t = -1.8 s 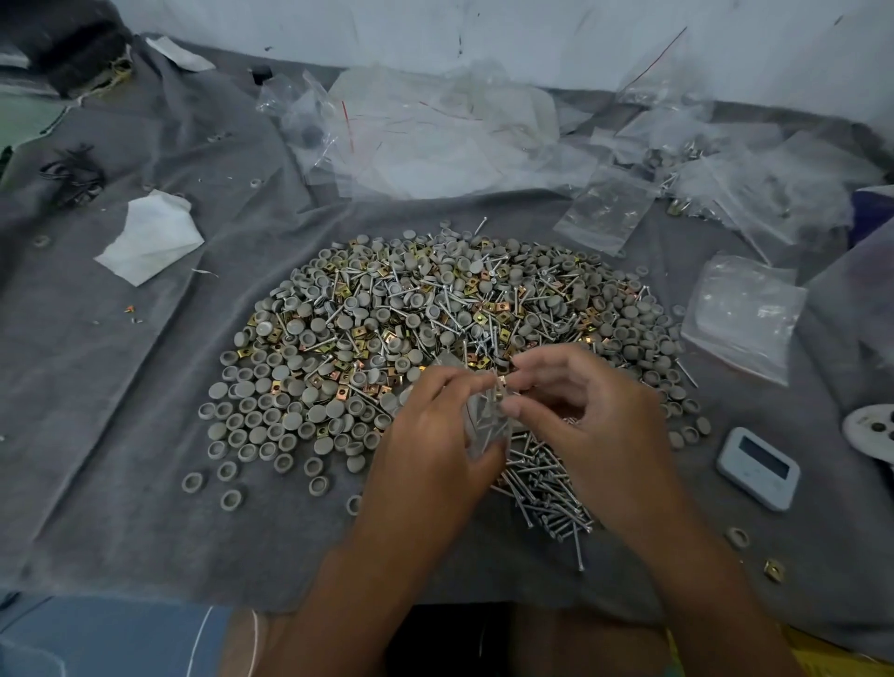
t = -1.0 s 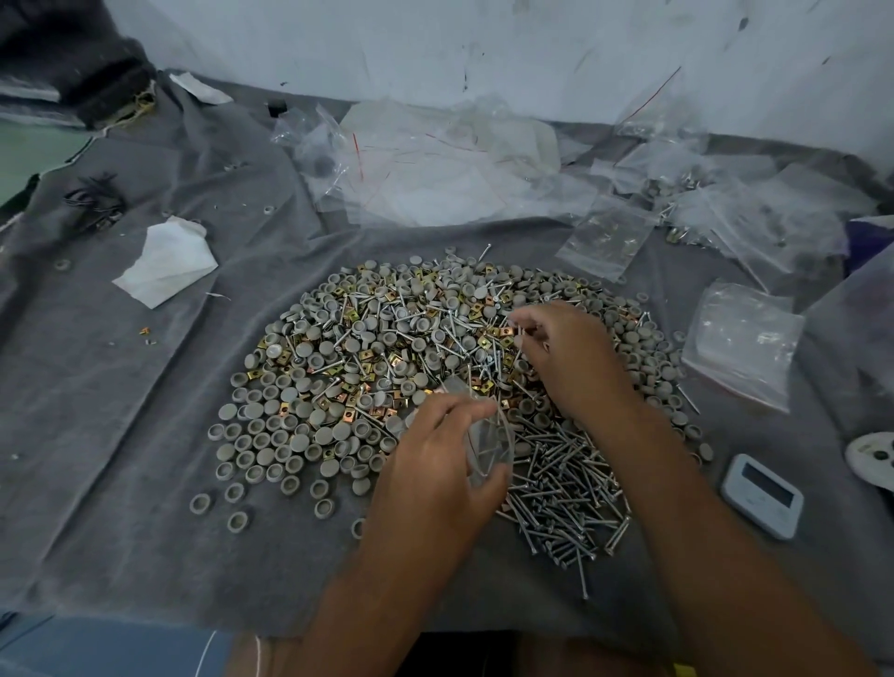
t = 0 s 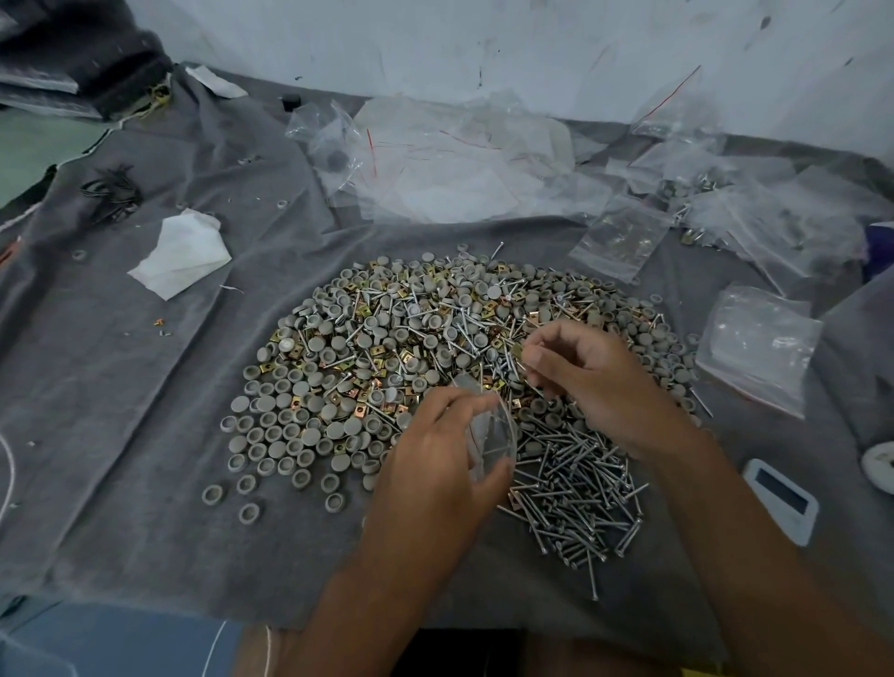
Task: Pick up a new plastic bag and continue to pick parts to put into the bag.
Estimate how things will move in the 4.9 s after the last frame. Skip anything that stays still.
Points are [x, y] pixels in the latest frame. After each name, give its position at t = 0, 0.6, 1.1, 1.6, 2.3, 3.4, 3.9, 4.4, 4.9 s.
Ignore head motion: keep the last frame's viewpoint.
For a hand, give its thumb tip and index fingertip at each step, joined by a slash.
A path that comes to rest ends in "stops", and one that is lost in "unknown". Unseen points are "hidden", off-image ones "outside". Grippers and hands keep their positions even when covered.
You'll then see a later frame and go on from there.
small clear zip bag: [489, 433] [493, 436] [493, 436] [493, 439] [379, 480] [329, 449] [353, 444] stops
brass square clip nuts: [521, 352] [513, 418] [513, 419] hidden hidden hidden hidden hidden hidden
brass square clip nuts: hidden hidden hidden hidden hidden [377, 381] [356, 406] [359, 424] hidden
left hand: [515, 456]/[505, 393] [522, 449]/[508, 391] [522, 452]/[507, 390] [525, 450]/[508, 393] [414, 521]/[392, 424] [362, 475]/[344, 402] [382, 455]/[364, 393] [387, 464]/[371, 400] [379, 466]/[362, 398]
right hand: [520, 351]/[517, 358] [505, 433]/[507, 427] [520, 424]/[508, 403] [504, 420]/[504, 417] [368, 381]/[361, 374] [373, 389]/[371, 366] [362, 403]/[355, 370] [367, 424]/[362, 400] [393, 377]/[400, 359]

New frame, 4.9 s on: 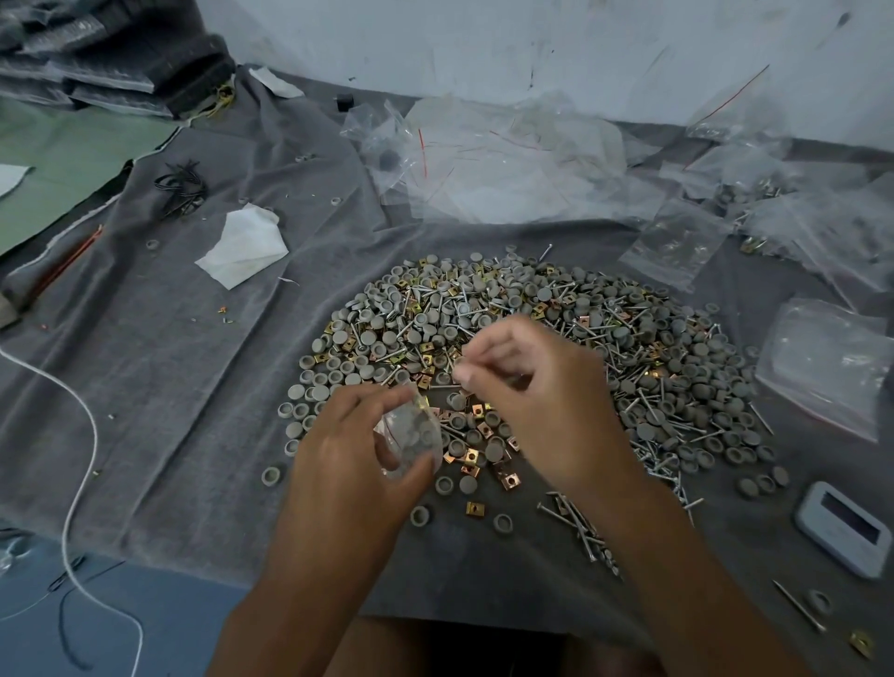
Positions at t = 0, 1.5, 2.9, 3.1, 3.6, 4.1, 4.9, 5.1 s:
small clear zip bag: [411, 438] [416, 442] [409, 444] [452, 453] [574, 432] [612, 459] [632, 462] [634, 461]
left hand: [434, 459]/[421, 391] [441, 439]/[433, 394] [406, 406]/[405, 398] [454, 406]/[432, 375] [603, 420]/[585, 412] [634, 420]/[610, 433] [627, 446]/[613, 399] [617, 438]/[582, 389]
right hand: [453, 373]/[462, 355] [442, 408]/[421, 383] [494, 400]/[484, 362] [484, 392]/[459, 366] [596, 393]/[580, 404] [636, 424]/[617, 431] [654, 416]/[630, 407] [661, 419]/[644, 409]

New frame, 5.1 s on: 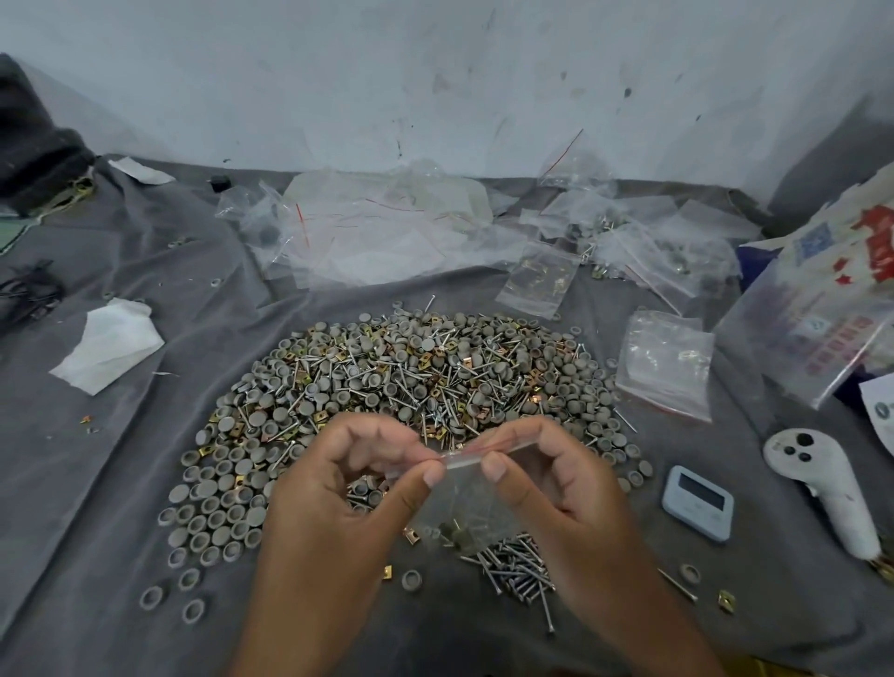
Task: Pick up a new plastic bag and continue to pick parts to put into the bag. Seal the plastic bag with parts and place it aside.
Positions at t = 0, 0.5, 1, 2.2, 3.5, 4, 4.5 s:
small clear zip bag: [468, 500] [470, 501] [466, 497] [463, 524] [460, 524] [459, 523] [461, 500]
left hand: [445, 484]/[418, 444] [461, 482]/[413, 427] [439, 472]/[378, 448] [460, 488]/[405, 435] [451, 481]/[392, 435] [458, 480]/[405, 427] [436, 478]/[361, 437]
right hand: [485, 457]/[477, 449] [469, 472]/[504, 428] [489, 462]/[524, 415] [467, 492]/[517, 425] [479, 468]/[520, 427] [471, 476]/[519, 429] [493, 469]/[546, 427]

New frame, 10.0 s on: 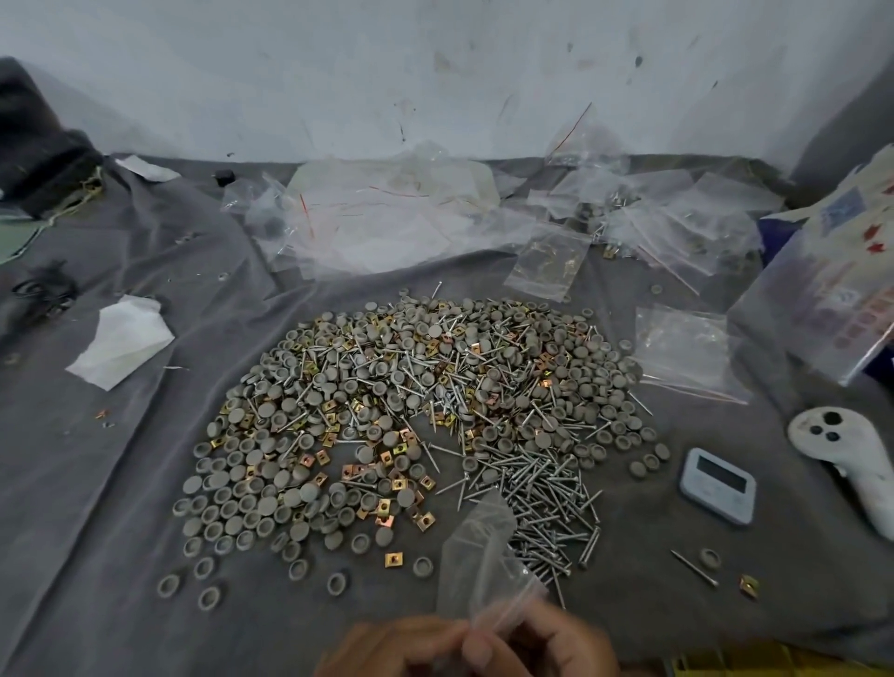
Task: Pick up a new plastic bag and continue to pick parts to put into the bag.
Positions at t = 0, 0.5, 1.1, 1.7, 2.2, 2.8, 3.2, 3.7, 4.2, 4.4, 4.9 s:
small clear zip bag: hidden [470, 547] [467, 557] [429, 490] [467, 491] [490, 492] [493, 497] [495, 509] [490, 498] [492, 502] [496, 501]
bunch of silver screws: hidden hidden hidden hidden [577, 519] [576, 511] [558, 523] [561, 516] hidden hidden hidden

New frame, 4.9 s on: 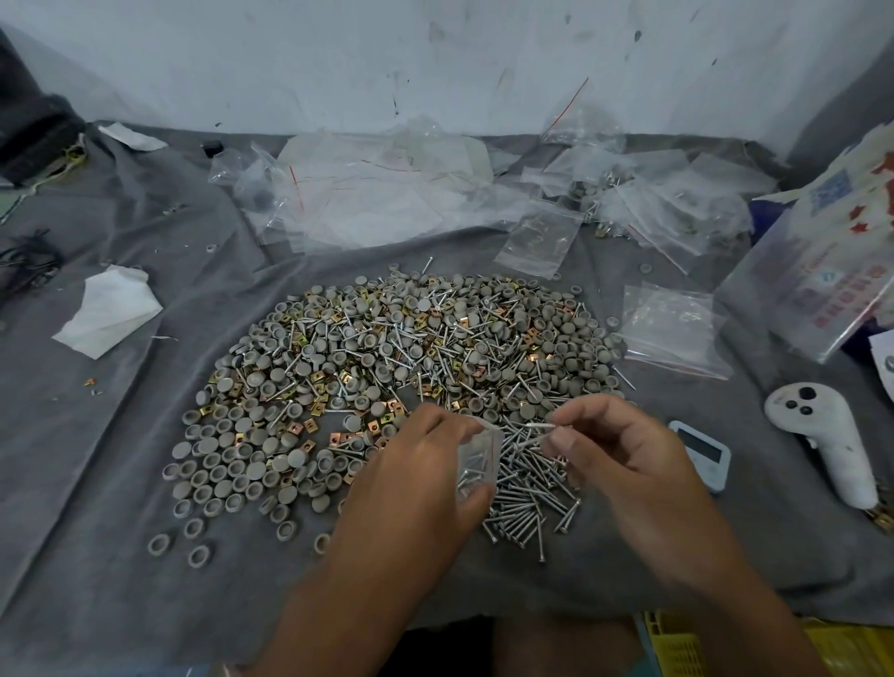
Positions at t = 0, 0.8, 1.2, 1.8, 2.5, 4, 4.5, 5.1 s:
small clear zip bag: [478, 463] [475, 467] [473, 462] [481, 477] [476, 470] [483, 470] [466, 456] [435, 447]
bunch of silver screws: [542, 427] [511, 466] hidden hidden hidden hidden hidden hidden
bunch of silver screws: hidden hidden hidden hidden [540, 478] [522, 442] hidden hidden
left hand: [503, 472]/[491, 412] [507, 475]/[497, 420] [496, 482]/[486, 419] [506, 495]/[511, 429] [505, 478]/[500, 418] [514, 480]/[505, 422] [496, 469]/[487, 415] [432, 450]/[448, 405]
right hand: [556, 437]/[548, 421] [485, 478]/[494, 463] [523, 492]/[527, 455] [523, 481]/[515, 468] [521, 481]/[513, 466] [507, 450]/[508, 447] [508, 405]/[510, 404] [482, 358]/[468, 351]

